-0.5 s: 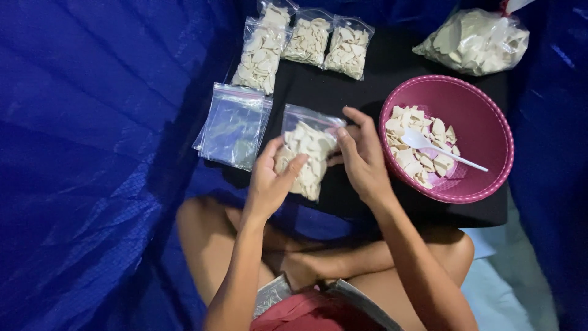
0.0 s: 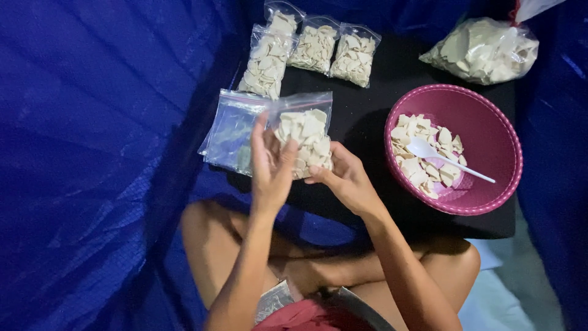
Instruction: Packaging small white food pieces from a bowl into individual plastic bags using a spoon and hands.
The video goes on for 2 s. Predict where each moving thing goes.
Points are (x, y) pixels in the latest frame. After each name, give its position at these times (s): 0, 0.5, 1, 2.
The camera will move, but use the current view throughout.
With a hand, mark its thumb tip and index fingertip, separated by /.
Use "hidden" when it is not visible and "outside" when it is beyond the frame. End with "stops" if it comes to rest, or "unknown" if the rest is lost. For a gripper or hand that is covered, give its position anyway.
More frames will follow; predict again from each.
small zip bag of white food pieces: (303, 138) (306, 141) (305, 138) (310, 165)
left hand: (297, 139)/(271, 111) (297, 109)/(294, 112) (318, 159)/(310, 139) (303, 178)/(290, 156)
right hand: (308, 169)/(308, 148) (312, 171)/(312, 154) (314, 169)/(313, 152) (335, 132)/(322, 113)

